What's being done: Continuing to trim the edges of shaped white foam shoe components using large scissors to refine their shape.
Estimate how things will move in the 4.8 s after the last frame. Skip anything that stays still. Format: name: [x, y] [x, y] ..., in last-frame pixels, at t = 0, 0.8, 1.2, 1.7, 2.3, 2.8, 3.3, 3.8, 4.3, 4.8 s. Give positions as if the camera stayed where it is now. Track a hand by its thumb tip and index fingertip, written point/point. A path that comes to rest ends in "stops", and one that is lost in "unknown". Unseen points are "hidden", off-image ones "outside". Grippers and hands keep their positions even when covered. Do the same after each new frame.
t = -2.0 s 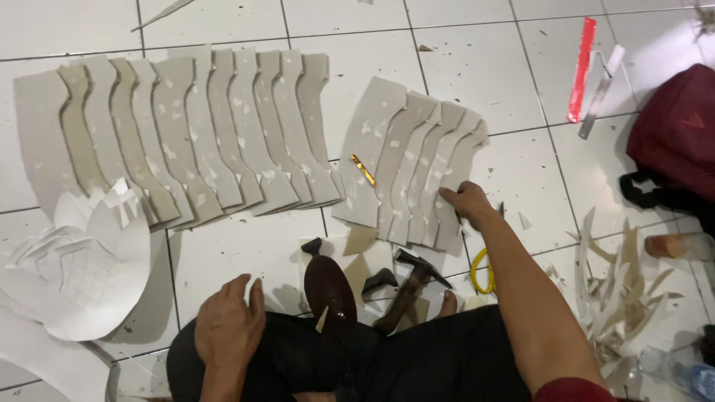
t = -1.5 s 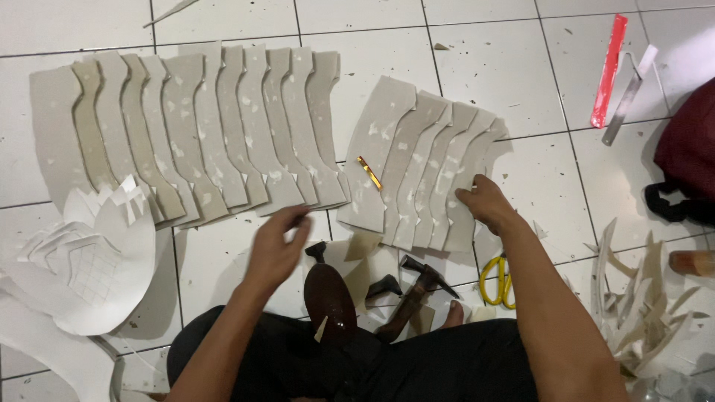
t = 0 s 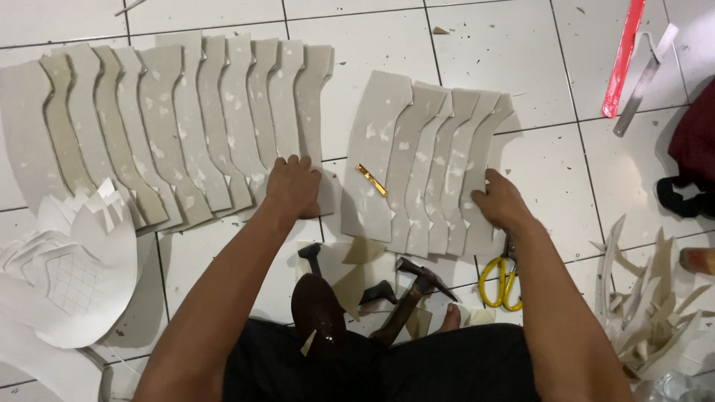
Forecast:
white and beige layered shoe piece: [309, 123] [309, 121] [310, 121] [346, 123] [384, 293] outside outside outside outside outside
cobbler's hammer: [409, 299] [409, 299] [409, 299] [409, 299] [409, 299] [409, 299] [409, 299] [404, 306] [432, 295] [362, 357]
left hand: [312, 196]/[310, 184] [314, 170]/[309, 171] [312, 166]/[312, 169] [347, 148]/[343, 141] [342, 321]/[367, 267] outside outside [257, 393]/[259, 346] [305, 349]/[299, 336] [307, 341]/[299, 329]
right hand: [475, 193]/[485, 184] [479, 212]/[486, 200] [481, 211]/[484, 204] [477, 209]/[482, 205] [452, 235]/[400, 268] [367, 368]/[370, 315] [350, 401]/[349, 350] [408, 281]/[425, 277] [417, 298]/[442, 281] [351, 370]/[359, 353]

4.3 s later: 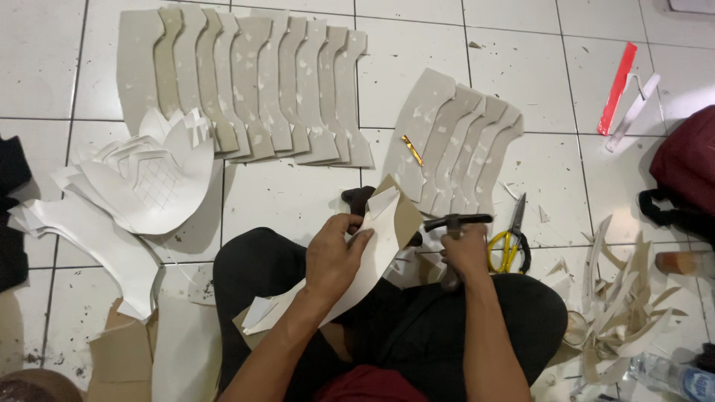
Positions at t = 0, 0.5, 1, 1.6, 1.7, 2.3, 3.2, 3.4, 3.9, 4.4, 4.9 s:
white and beige layered shoe piece: [352, 274] [308, 283] [308, 283] [306, 283] [306, 283] [305, 281] [303, 281] [299, 281] [295, 283] [367, 260] [370, 256]
cobbler's hammer: [455, 237] [417, 232] [403, 225] [403, 226] [400, 225] [390, 223] [396, 225] [399, 224] [390, 236] [407, 213] [408, 219]
right hand: [441, 239]/[462, 230] [404, 246]/[412, 234] [394, 237]/[407, 206] [394, 238]/[405, 207] [395, 238]/[403, 209] [393, 237]/[393, 204] [388, 243]/[398, 212] [389, 240]/[399, 211] [380, 254]/[388, 216] [399, 236]/[407, 229] [397, 229]/[411, 200]

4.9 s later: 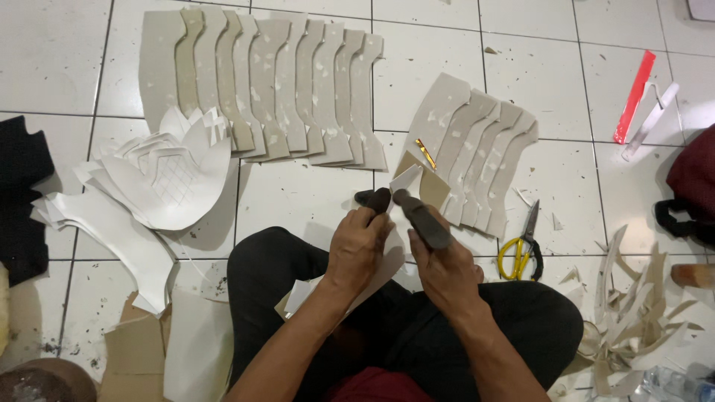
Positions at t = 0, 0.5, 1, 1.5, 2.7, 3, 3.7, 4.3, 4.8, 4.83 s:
white and beige layered shoe piece: [384, 259] [382, 260] [381, 262] [389, 250] [390, 248] [389, 249] [390, 246] [389, 244] [397, 237] [397, 237]
cobbler's hammer: [423, 223] [404, 237] [423, 234] [424, 225] [407, 233] [406, 232] [405, 226] [406, 237] [424, 220] [416, 219]
left hand: [388, 221]/[385, 223] [380, 227]/[375, 231] [380, 237]/[375, 239] [386, 220]/[386, 221] [383, 230]/[377, 234] [385, 227]/[381, 230] [386, 224]/[379, 222] [380, 229]/[375, 232] [396, 213]/[390, 215] [396, 216]/[389, 215]
right hand: [413, 233]/[427, 204] [408, 249]/[422, 242] [403, 251]/[412, 255] [408, 250]/[416, 249] [405, 250]/[413, 250] [405, 246]/[412, 251] [403, 248]/[414, 253] [401, 253]/[413, 256] [410, 237]/[421, 243] [410, 235]/[421, 242]

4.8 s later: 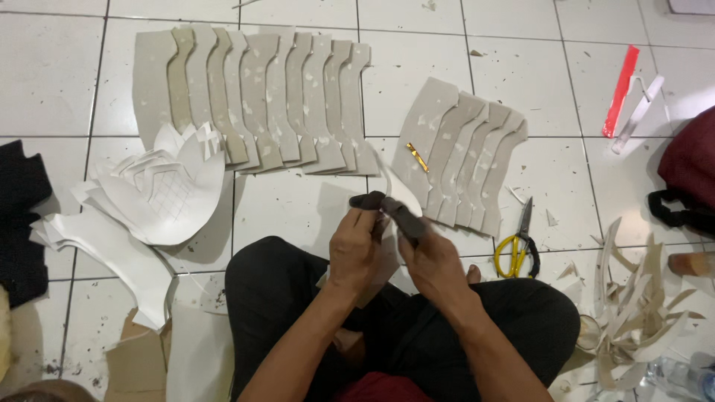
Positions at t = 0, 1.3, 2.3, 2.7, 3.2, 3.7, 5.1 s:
white and beige layered shoe piece: [389, 240] [385, 239] [388, 237] [385, 233] [397, 212] [390, 226] [401, 203]
cobbler's hammer: [406, 221] [408, 239] [408, 232] [406, 233] [398, 239] [408, 228] [400, 230]
left hand: [386, 219]/[379, 219] [380, 238]/[370, 245] [384, 231]/[375, 232] [378, 241]/[368, 245] [377, 237]/[370, 247] [381, 235]/[373, 235] [381, 230]/[379, 228]
right hand: [401, 238]/[412, 244] [394, 256]/[405, 259] [404, 245]/[407, 249] [400, 241]/[410, 251] [399, 251]/[408, 257] [406, 239]/[410, 246] [401, 246]/[409, 247]

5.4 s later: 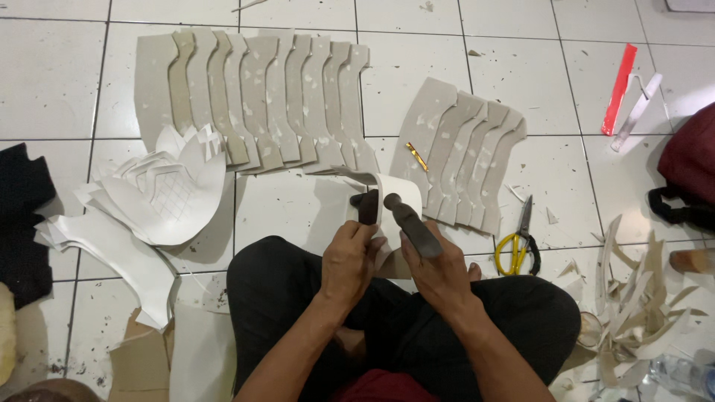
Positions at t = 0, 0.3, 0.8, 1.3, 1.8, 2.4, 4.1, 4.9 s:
white and beige layered shoe piece: [391, 218] [399, 202] [401, 204] [400, 206] [399, 211] [398, 211] [501, 288] [417, 284]
cobbler's hammer: [414, 228] [408, 232] [407, 242] [399, 241] [390, 254] [399, 252] [464, 251] [464, 251]
left hand: [383, 237]/[377, 233] [384, 237]/[375, 237] [380, 241]/[374, 238] [379, 248]/[367, 238] [376, 250]/[367, 247] [378, 251]/[358, 236] [497, 353]/[481, 265] [382, 248]/[385, 265]
right hand: [400, 242]/[411, 249] [407, 250]/[413, 253] [400, 258]/[409, 258] [398, 257]/[409, 261] [397, 271]/[404, 267] [392, 264]/[412, 273] [469, 322]/[473, 301] [457, 308]/[454, 279]

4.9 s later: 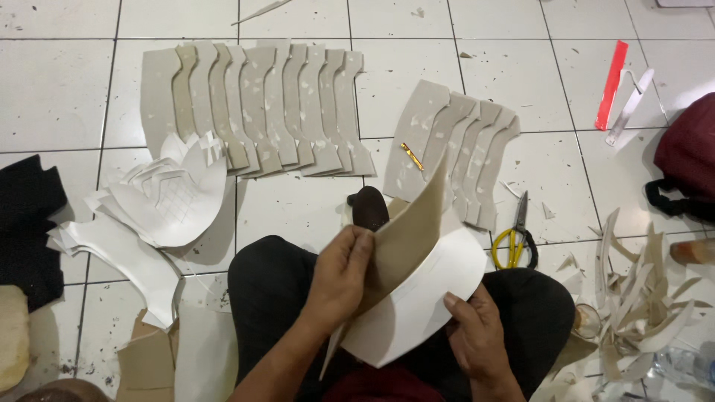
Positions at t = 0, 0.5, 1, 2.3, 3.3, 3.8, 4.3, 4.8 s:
white and beige layered shoe piece: [408, 274] [419, 271] [415, 267] [404, 264] [416, 259] [412, 270] [407, 277] [415, 274]
left hand: [370, 239]/[374, 255] [377, 255]/[375, 261] [362, 240]/[354, 228] [376, 250]/[366, 242] [406, 289]/[398, 265] [412, 301]/[400, 270] [407, 294]/[392, 277] [408, 294]/[398, 277]
right hand: [448, 298]/[446, 271] [449, 283]/[450, 255] [434, 287]/[440, 253] [417, 292]/[420, 261] [415, 295]/[414, 261] [418, 300]/[416, 263] [420, 302]/[463, 256] [419, 305]/[462, 257]

